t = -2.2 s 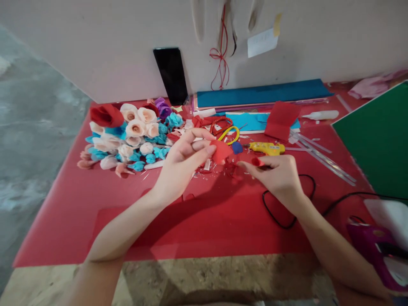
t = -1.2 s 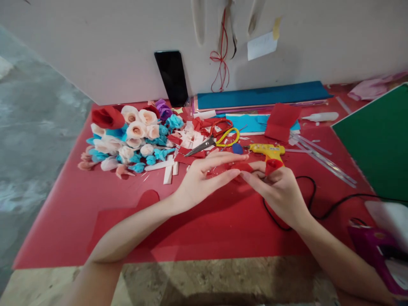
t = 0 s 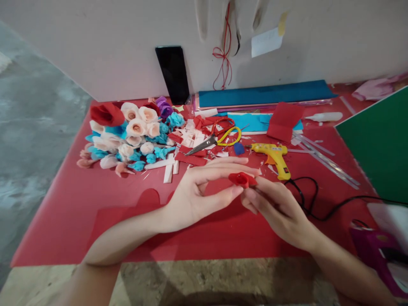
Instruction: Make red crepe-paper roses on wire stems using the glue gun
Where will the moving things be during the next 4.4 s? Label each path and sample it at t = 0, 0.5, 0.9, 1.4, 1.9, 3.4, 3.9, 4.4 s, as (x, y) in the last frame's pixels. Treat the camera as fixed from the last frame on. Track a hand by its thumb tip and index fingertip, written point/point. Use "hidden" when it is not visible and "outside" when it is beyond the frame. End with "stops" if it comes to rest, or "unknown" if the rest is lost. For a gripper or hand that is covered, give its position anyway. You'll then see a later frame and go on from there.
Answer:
red crepe-paper rosebud on wire stem: (242, 180) (238, 181) (237, 175) (236, 174) (223, 163) (224, 163) (226, 166) (198, 143)
left hand: (243, 189)/(261, 176) (246, 192)/(257, 185) (242, 183)/(253, 178) (241, 183)/(252, 180) (226, 170)/(238, 168) (230, 171)/(241, 166) (231, 172)/(241, 171) (204, 146)/(218, 144)
right hand: (246, 191)/(254, 207) (248, 194)/(259, 211) (251, 194)/(256, 207) (247, 190)/(250, 207) (249, 181)/(238, 180) (256, 158)/(242, 147) (240, 178)/(237, 180) (237, 171)/(235, 174)

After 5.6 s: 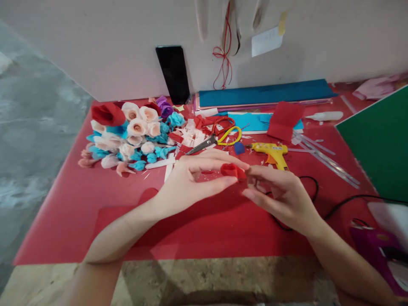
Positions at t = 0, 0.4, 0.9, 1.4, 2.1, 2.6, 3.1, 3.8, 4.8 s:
red crepe-paper rosebud on wire stem: (232, 172) (246, 191) (246, 195) (247, 185) (250, 183) (253, 186) (251, 188) (253, 193) (254, 193)
left hand: (236, 180)/(249, 177) (243, 197)/(265, 176) (244, 201)/(270, 185) (247, 194)/(259, 190) (233, 174)/(257, 177) (250, 201)/(261, 189) (248, 201)/(254, 198) (248, 205)/(250, 202) (250, 207)/(248, 201)
right hand: (241, 192)/(237, 180) (248, 188)/(241, 193) (245, 192)/(245, 195) (242, 195)/(245, 202) (248, 197)/(238, 206) (250, 204)/(246, 216) (245, 207)/(241, 214) (245, 206)/(238, 208) (243, 207)/(237, 202)

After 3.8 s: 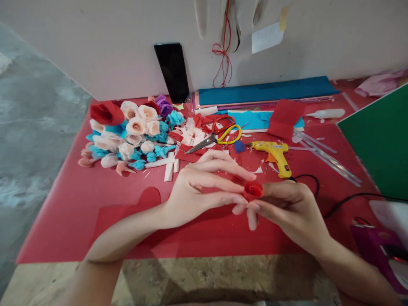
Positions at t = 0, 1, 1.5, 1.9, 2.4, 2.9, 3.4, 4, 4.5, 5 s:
red crepe-paper rosebud on wire stem: (253, 191) (254, 191) (251, 193) (248, 193) (243, 194) (239, 214) (244, 211) (252, 212) (251, 210) (248, 208)
left hand: (248, 204)/(250, 201) (250, 206)/(248, 199) (251, 210)/(246, 201) (254, 214)/(246, 200) (254, 216)/(239, 202) (244, 223)/(248, 215) (246, 212)/(258, 211) (248, 216)/(247, 213) (246, 217)/(246, 211) (243, 217)/(243, 211)
right hand: (245, 205)/(238, 207) (243, 206)/(237, 201) (243, 209)/(237, 213) (243, 219)/(240, 223) (245, 223)/(242, 223) (253, 219)/(249, 222) (263, 215)/(261, 222) (260, 214)/(254, 218) stops

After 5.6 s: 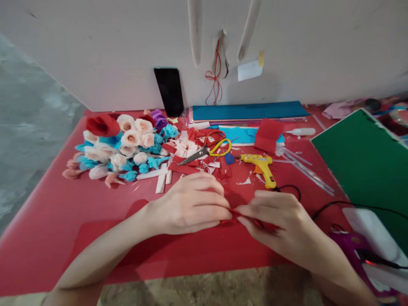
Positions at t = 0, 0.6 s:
red crepe-paper rosebud on wire stem: (233, 213) (222, 211)
left hand: (226, 220)/(229, 216) (215, 213)/(218, 213)
right hand: (241, 216)/(231, 216) (264, 166)/(266, 161)

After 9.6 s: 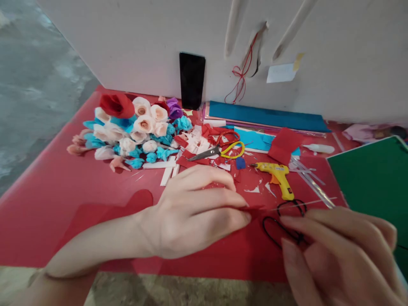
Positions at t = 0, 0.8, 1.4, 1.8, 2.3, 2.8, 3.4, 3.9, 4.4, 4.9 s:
red crepe-paper rosebud on wire stem: (254, 212) (255, 215) (251, 218) (251, 209) (249, 208) (249, 203) (248, 196) stops
left hand: (243, 218)/(244, 219) (244, 219)/(248, 222) (248, 225)/(245, 228) (244, 216)/(248, 222) (249, 213)/(263, 195) (255, 216)/(267, 207) (253, 211)/(261, 205) (258, 218)/(263, 215) stops

